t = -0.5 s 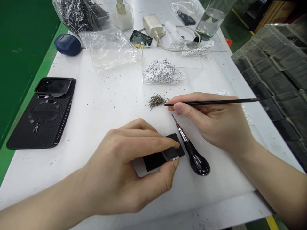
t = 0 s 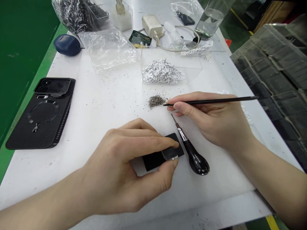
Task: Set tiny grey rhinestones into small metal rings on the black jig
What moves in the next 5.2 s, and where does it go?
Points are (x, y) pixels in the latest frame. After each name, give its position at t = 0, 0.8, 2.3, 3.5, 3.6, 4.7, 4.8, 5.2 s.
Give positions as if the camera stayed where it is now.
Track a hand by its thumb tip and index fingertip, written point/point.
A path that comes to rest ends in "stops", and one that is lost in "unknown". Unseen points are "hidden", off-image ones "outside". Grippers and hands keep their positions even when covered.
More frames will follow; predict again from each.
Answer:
black tweezers: (210, 101) (209, 104) hidden hidden hidden hidden (278, 140) hidden
left hand: (170, 158)/(183, 151) (173, 160)/(184, 160) (172, 159)/(181, 161) (171, 159)/(180, 155) stops
right hand: (171, 106)/(168, 103) (170, 107)/(167, 104) (198, 159)/(203, 173) (201, 161)/(200, 160) (202, 162)/(199, 163) (200, 159)/(202, 166) (198, 158)/(201, 165) (197, 157)/(202, 162)

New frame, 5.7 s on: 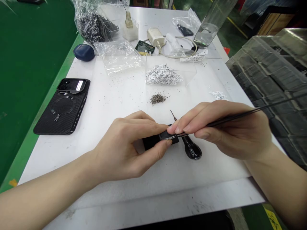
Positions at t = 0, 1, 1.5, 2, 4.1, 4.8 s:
black tweezers: (233, 118) (231, 117) (234, 118) (232, 116) (198, 130) (198, 130)
awl tool with black bulb handle: (189, 143) (189, 143) (189, 143) (189, 143) (213, 118) (192, 149)
left hand: (167, 141)/(174, 141) (167, 142)/(174, 140) (167, 141)/(174, 140) (167, 141)/(181, 144) (166, 142)/(177, 143) (172, 146)/(183, 152)
right hand: (187, 138)/(185, 136) (187, 138)/(185, 137) (190, 140)/(188, 140) (189, 137)/(186, 137) (193, 131)/(177, 142) (189, 140)/(179, 140)

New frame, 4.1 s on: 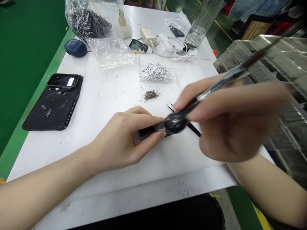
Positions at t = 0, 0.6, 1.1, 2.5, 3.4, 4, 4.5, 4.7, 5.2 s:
black tweezers: (188, 124) (188, 124) (188, 124) (188, 124) (188, 124) (188, 124) (189, 121) (233, 93) (192, 86)
awl tool with black bulb handle: (194, 105) (180, 139) stops
left hand: (158, 133)/(168, 133) (162, 135)/(171, 139) (148, 66)/(143, 39) (160, 128)/(165, 126) (160, 126)/(165, 126) (163, 129)/(168, 128) (163, 132)/(171, 131) (162, 132)/(172, 131) (164, 133)/(173, 128)
right hand: (179, 118)/(166, 129) (178, 131)/(170, 132) (197, 115)/(193, 114) (164, 125)/(156, 129) (165, 120)/(151, 125) (162, 125)/(169, 124) (175, 113)/(172, 107) (200, 74)/(183, 75) (163, 87)/(155, 85)

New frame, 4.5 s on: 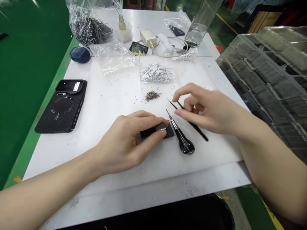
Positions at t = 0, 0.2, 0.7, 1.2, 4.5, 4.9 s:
black tweezers: (190, 121) (234, 92) (191, 86) (180, 97) (185, 98) (187, 97)
right hand: (176, 113)/(173, 107) (199, 73)/(182, 75) (163, 88)/(155, 86) (156, 105)/(151, 97) (159, 104)/(156, 101) (160, 102)/(158, 100)

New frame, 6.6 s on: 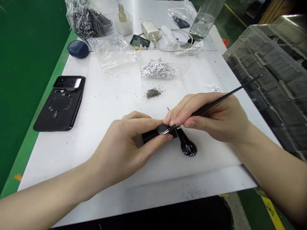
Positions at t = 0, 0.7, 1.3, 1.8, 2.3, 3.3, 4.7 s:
black tweezers: (211, 105) (207, 104) (204, 102) (205, 102) (204, 151) (210, 104) (213, 102)
left hand: (170, 136)/(175, 129) (170, 137)/(176, 131) (170, 137)/(174, 128) (169, 136)/(174, 129) (167, 128)/(172, 127) (168, 132)/(173, 124) (167, 133)/(173, 132)
right hand: (177, 129)/(175, 126) (179, 129)/(177, 123) (178, 122)/(177, 121) (184, 119)/(180, 118) (164, 185)/(161, 181) (182, 118)/(181, 115) (176, 123)/(177, 120)

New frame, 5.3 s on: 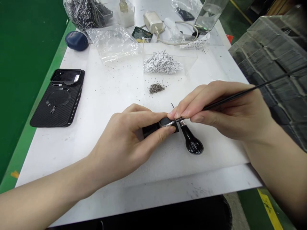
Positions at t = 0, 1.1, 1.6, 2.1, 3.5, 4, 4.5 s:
black tweezers: (231, 97) (193, 92) (218, 79) (229, 93) (225, 78) (219, 90) (217, 91)
left hand: (172, 129)/(177, 131) (173, 128)/(180, 123) (172, 129)/(179, 122) (172, 129)/(178, 124) (173, 129)/(178, 124) (172, 130)/(180, 127) (172, 130)/(178, 124)
right hand: (184, 123)/(187, 122) (163, 99)/(157, 95) (183, 96)/(181, 95) (184, 121)/(184, 115) (185, 96)/(185, 96) (185, 119)/(184, 110) (184, 118)/(183, 112)

